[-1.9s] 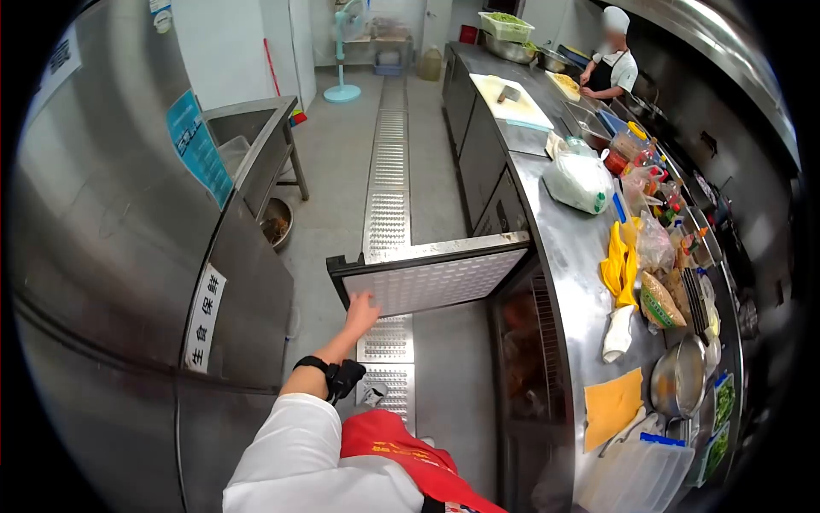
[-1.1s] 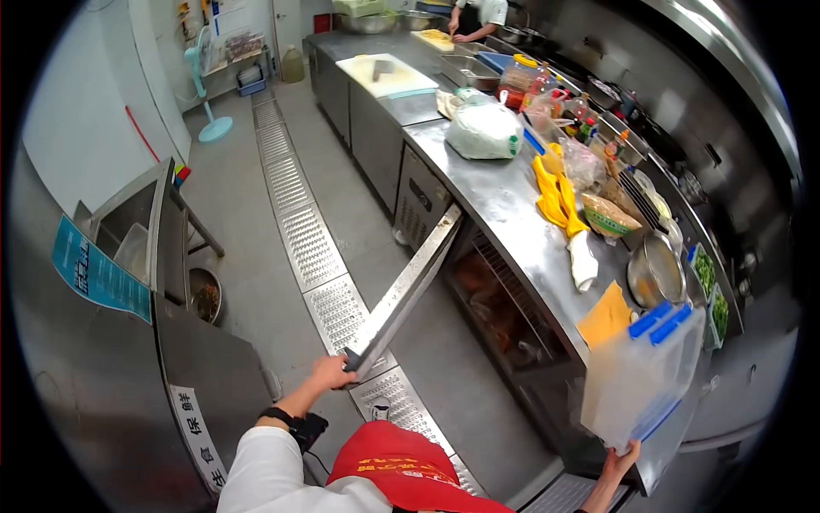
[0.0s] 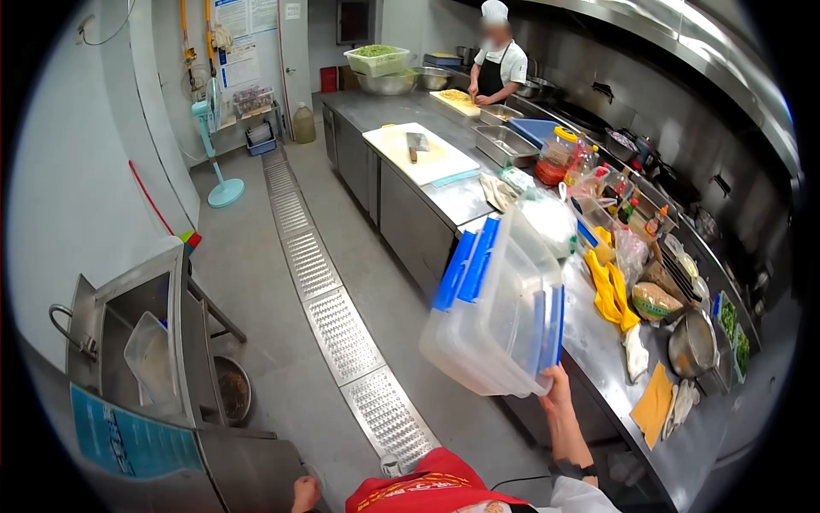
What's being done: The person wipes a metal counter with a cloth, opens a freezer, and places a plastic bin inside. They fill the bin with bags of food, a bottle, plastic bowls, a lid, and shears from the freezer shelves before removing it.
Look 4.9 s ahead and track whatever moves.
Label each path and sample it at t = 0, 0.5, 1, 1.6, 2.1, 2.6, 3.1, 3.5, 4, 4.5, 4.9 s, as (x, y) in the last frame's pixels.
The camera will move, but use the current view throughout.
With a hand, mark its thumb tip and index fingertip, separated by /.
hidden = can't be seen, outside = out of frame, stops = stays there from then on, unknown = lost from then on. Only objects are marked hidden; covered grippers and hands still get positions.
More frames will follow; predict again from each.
clear plastic bin with blue latches: (502, 303) (451, 195) (468, 166) (456, 140) (448, 133) stops
clear plastic bin with blue latches: (488, 313) (442, 205) (465, 175) (454, 150) (446, 143) stops
beige wiping cloth: (497, 192) (497, 192) (497, 192) (497, 192) (497, 192) (490, 181) (468, 96) (416, 89) (431, 114) (424, 114) (381, 101)
left hand: (318, 481)/(317, 479) (297, 396)/(294, 399) (286, 318)/(283, 317) (316, 189)/(315, 190) (321, 178)/(318, 183) (330, 162)/(328, 166) (323, 155)/(322, 161) (299, 155)/(297, 160) (299, 137)/(296, 144) (300, 126)/(297, 131) (316, 118)/(315, 121)
right hand: (546, 372)/(542, 348) (475, 223)/(476, 215) (468, 177)/(477, 177) (452, 142)/(462, 146) (472, 143)/(484, 149) (489, 168)/(494, 174) (461, 86)/(467, 88) (417, 81)/(418, 84) (430, 104)/(440, 107) (420, 108)/(426, 105) (380, 98)/(385, 94)

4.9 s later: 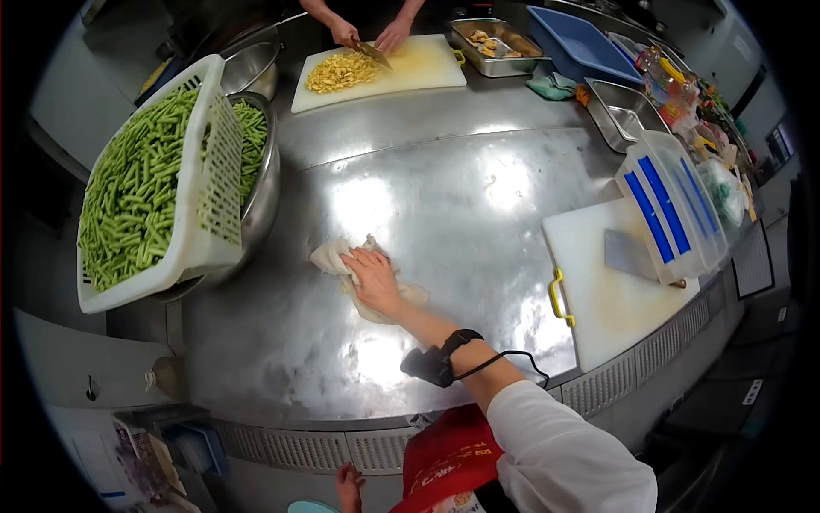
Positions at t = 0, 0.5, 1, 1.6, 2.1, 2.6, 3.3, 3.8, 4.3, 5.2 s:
beige wiping cloth: (359, 274) (519, 235) (337, 302) (482, 345) (367, 335) (590, 190) (345, 181) (355, 217) (356, 154) (306, 298)
left hand: (352, 469)/(350, 466) (335, 492)/(335, 491) (336, 492)/(336, 490) (326, 483)/(326, 481) (308, 437)/(298, 429) (306, 409)/(316, 410) (309, 411)/(306, 408) (290, 415)/(288, 416) (298, 394)/(279, 415) (286, 418)/(278, 427)
right hand: (357, 274)/(349, 251) (515, 225)/(521, 204) (336, 306)/(333, 285) (474, 367)/(485, 348) (385, 334)/(383, 308) (595, 172)/(606, 163) (359, 194)/(347, 190) (370, 219)/(355, 201) (350, 159)/(347, 143) (322, 289)/(295, 296)

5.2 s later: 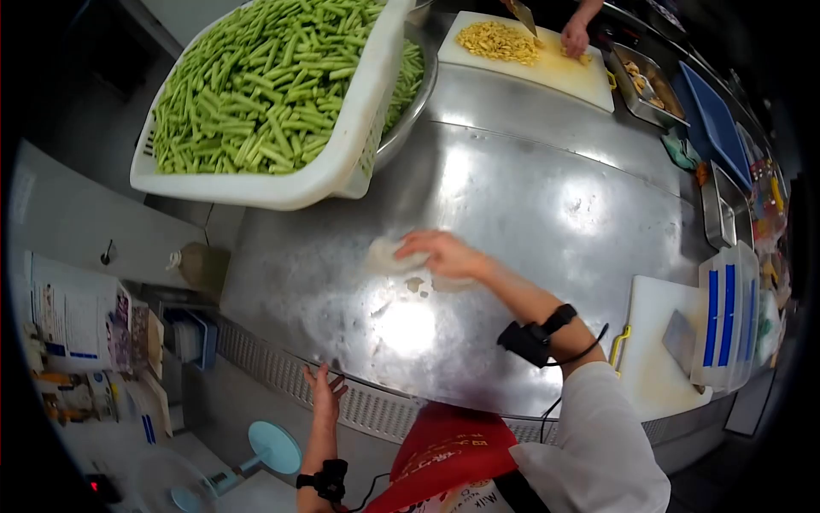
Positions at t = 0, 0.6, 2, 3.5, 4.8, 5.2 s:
beige wiping cloth: (407, 259) (433, 269) (316, 296) (572, 341) (481, 381) (241, 272)
left hand: (325, 367)/(307, 368) (338, 452)/(342, 449) (235, 390)/(241, 390) (238, 342)/(237, 343) (227, 330)/(229, 330) (196, 327)/(200, 328)
right hand: (434, 259)/(403, 255) (434, 283)/(427, 258) (309, 314)/(309, 294) (571, 323)/(594, 320) (466, 380)/(481, 375) (241, 298)/(237, 282)

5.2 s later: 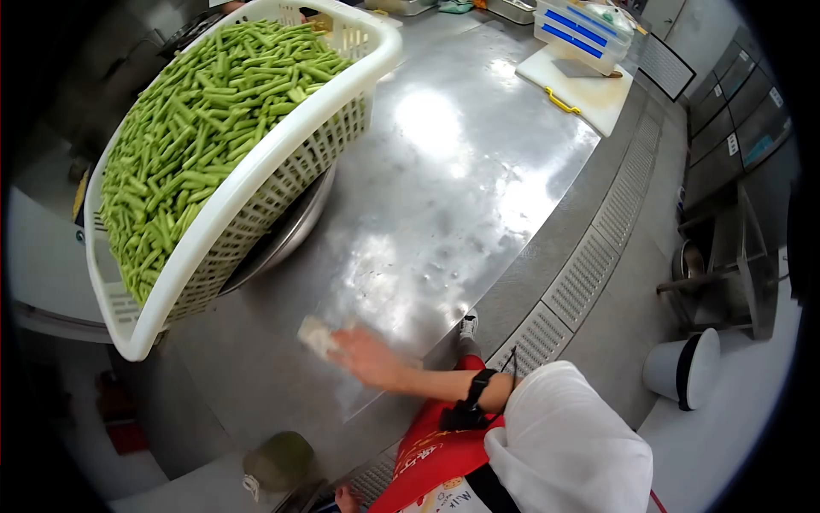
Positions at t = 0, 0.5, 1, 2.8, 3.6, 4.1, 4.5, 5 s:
beige wiping cloth: (327, 342) (432, 218) (369, 160) hidden hidden hidden hidden (396, 312)
left hand: (345, 482)/(347, 482) (344, 469)/(346, 469) (359, 420)/(360, 424) (546, 298)/(539, 302) (605, 209)/(601, 214) (660, 191)/(658, 193) (665, 182)/(660, 185) (691, 146)/(686, 150)
right hand: (354, 365)/(335, 354) (445, 223)/(436, 210) (386, 183)/(381, 175) (627, 366)/(620, 364) (668, 312)/(665, 311) (705, 281)/(701, 283) (717, 237)/(714, 239) (725, 214)/(722, 216)

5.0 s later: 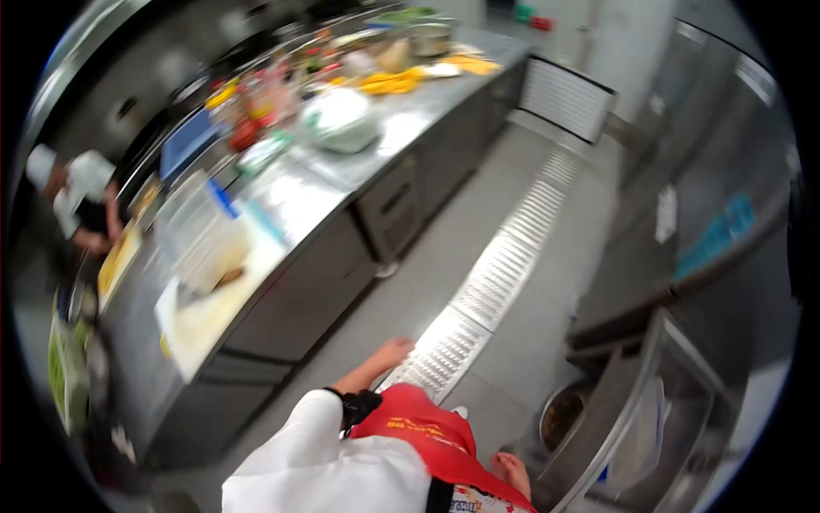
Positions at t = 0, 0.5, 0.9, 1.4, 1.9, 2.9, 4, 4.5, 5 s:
clear plastic bin with blue latches: (201, 231) (201, 231) (201, 231) (202, 228) (206, 224) (217, 158) (482, 173) (483, 163) (528, 170)
left hand: (410, 346)/(410, 346) (270, 339)/(276, 337) (150, 276)/(157, 277) (168, 249)/(170, 260) (172, 245)/(176, 250) (194, 200)/(194, 189) (490, 162)/(490, 169) (497, 154)/(498, 160) (552, 160)/(549, 167)
right hand: (504, 458)/(500, 456) (522, 407)/(518, 405) (460, 336)/(459, 338) (426, 326)/(425, 328) (430, 340)/(429, 343) (453, 345)/(451, 350) (575, 144)/(573, 147) (514, 90)/(513, 91) (499, 94)/(496, 95)

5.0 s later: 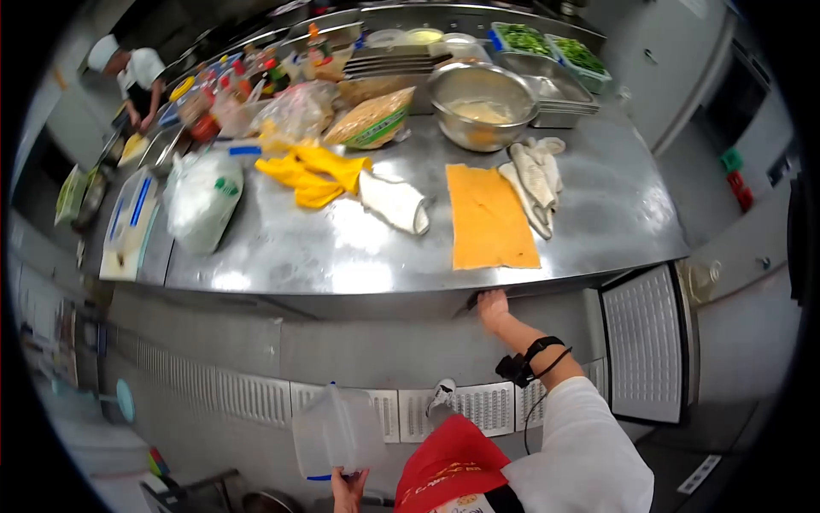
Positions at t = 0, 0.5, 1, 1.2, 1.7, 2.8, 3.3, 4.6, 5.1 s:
steel freezer door: (378, 307) (377, 360) (331, 424) (305, 440) (305, 440) (290, 376) (282, 363) (294, 353) (294, 353)
clear plastic bin with blue latches: (338, 432) (395, 508) outside outside (396, 437) (397, 339) (389, 333) (385, 335) (379, 339)
orange plastic bag of food: hidden (413, 283) (413, 283) (413, 283) (413, 283) (413, 283) (413, 283) (402, 283) (371, 322)
left hand: (341, 467)/(346, 462) outside outside outside (427, 463)/(422, 462) (303, 411)/(297, 422) (295, 411)/(288, 422) (379, 359)/(372, 361) (368, 352)/(362, 353)
right hand: (484, 309)/(485, 302) (469, 440)/(463, 436) (400, 504)/(377, 485) (414, 488)/(401, 476) (441, 435)/(442, 419) (429, 346)/(432, 333) (424, 335)/(426, 327) (408, 273)/(406, 273) (375, 312)/(371, 311)

